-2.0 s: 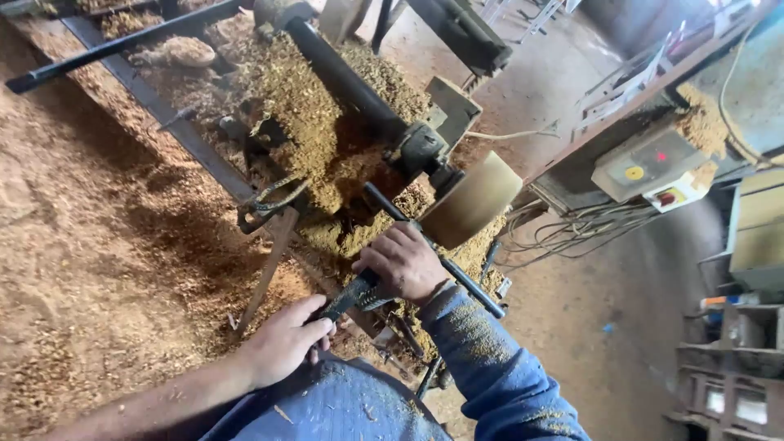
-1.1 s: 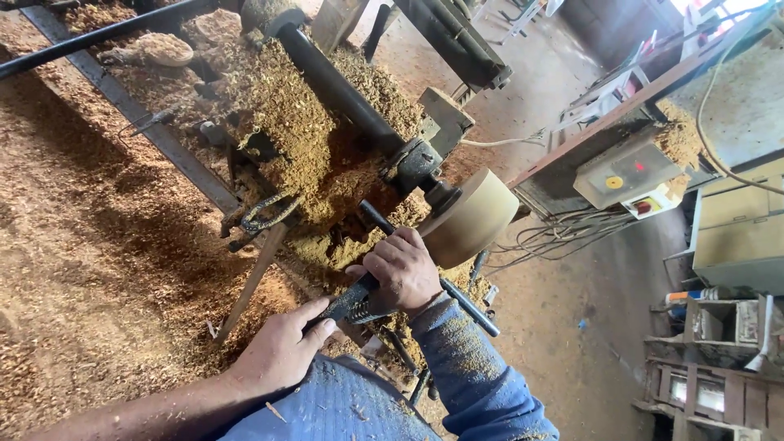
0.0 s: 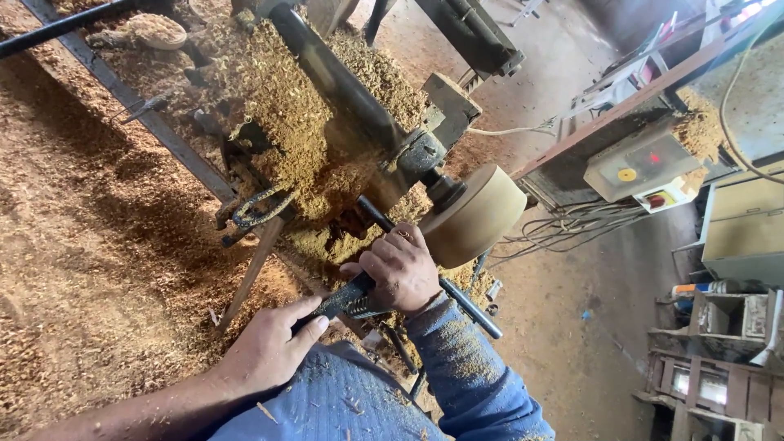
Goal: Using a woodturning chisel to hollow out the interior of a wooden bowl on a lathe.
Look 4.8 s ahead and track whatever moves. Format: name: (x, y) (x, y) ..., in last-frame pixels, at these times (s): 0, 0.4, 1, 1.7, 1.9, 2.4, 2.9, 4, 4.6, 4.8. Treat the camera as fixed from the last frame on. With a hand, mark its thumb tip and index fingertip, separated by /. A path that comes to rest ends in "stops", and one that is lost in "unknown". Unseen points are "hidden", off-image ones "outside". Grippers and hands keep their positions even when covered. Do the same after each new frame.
right hand: (339, 266)/(369, 271) (338, 267)/(370, 274) (340, 266)/(373, 269) (342, 261)/(377, 269) (342, 261)/(376, 268) (341, 258)/(375, 265) (343, 265)/(375, 272) (429, 247)/(428, 238) (437, 223)/(432, 247) (437, 226)/(432, 243)

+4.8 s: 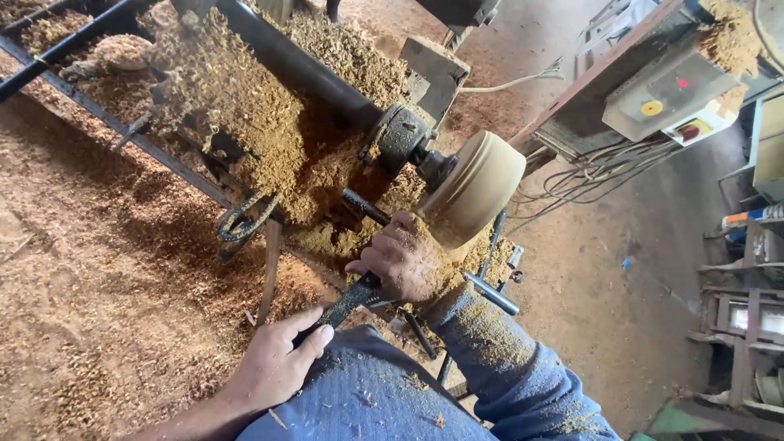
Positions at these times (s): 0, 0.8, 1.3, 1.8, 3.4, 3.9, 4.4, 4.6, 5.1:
woodturning chisel with black handle: (353, 298) (354, 296) (355, 293) (356, 290) hidden hidden (335, 302) (338, 302) (347, 296)
right hand: (423, 213)/(417, 234) (417, 243)/(418, 236) (423, 218)/(414, 230) (401, 208)/(413, 228) (320, 139)/(312, 138) (341, 126)/(323, 120) (393, 212)/(382, 200) (408, 300)/(413, 216) (400, 222)/(408, 231)

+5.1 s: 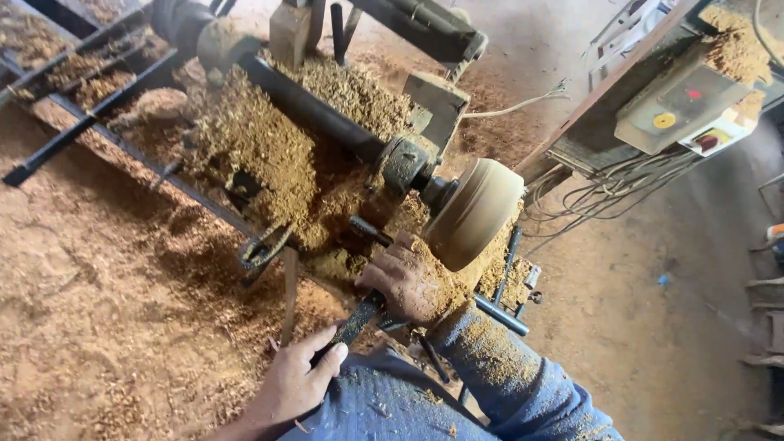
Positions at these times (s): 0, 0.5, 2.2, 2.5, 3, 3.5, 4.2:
right hand: (408, 247)/(415, 255) (424, 315)/(410, 241) (428, 261)/(424, 255) (434, 239)/(426, 253) (411, 266)/(398, 263) (435, 243)/(420, 253) (422, 234)/(415, 247)

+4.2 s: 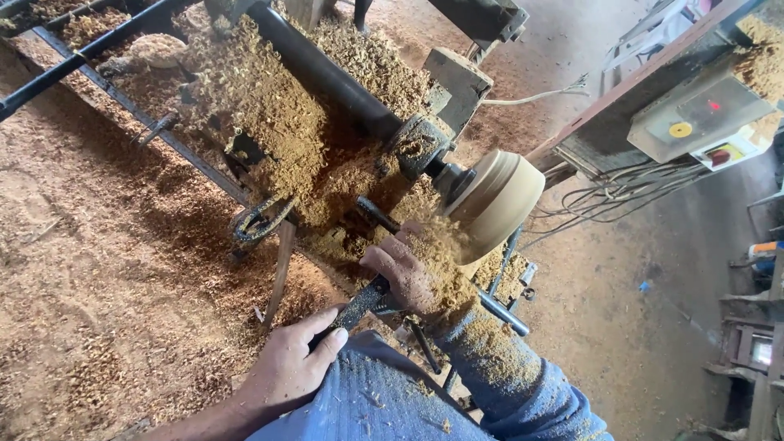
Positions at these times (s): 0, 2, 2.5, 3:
right hand: (433, 225)/(426, 239) (368, 260)/(363, 260) (390, 253)/(394, 250) (424, 245)/(409, 264)

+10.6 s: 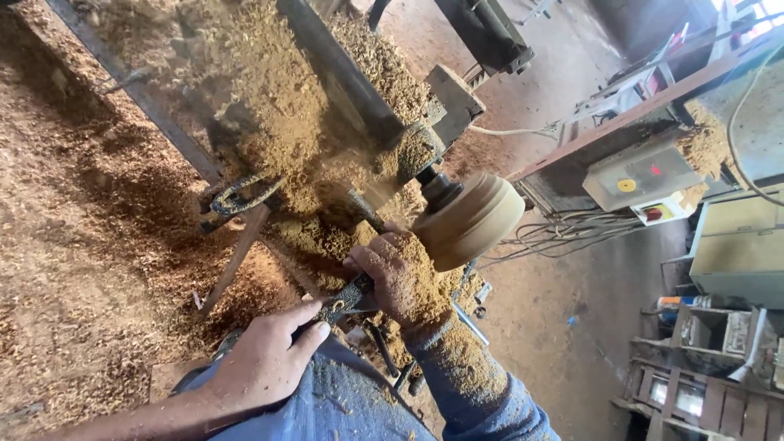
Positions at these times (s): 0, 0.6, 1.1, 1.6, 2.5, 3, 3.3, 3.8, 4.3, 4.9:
left hand: (326, 330)/(324, 300) (325, 326)/(320, 299) (324, 318)/(316, 292) (321, 312)/(309, 284) (316, 312)/(306, 288) (315, 314)/(304, 290) (315, 313)/(305, 292) (316, 312)/(308, 290) (318, 313)/(307, 293) (317, 321)/(308, 300)
right hand: (381, 247)/(382, 245) (359, 289)/(349, 248) (358, 252)/(349, 252) (407, 228)/(404, 230) (416, 235)/(412, 236) (432, 238)/(425, 241) (432, 241)/(421, 245) (434, 245)/(416, 243) (442, 246)/(402, 235) (417, 270)/(405, 247)

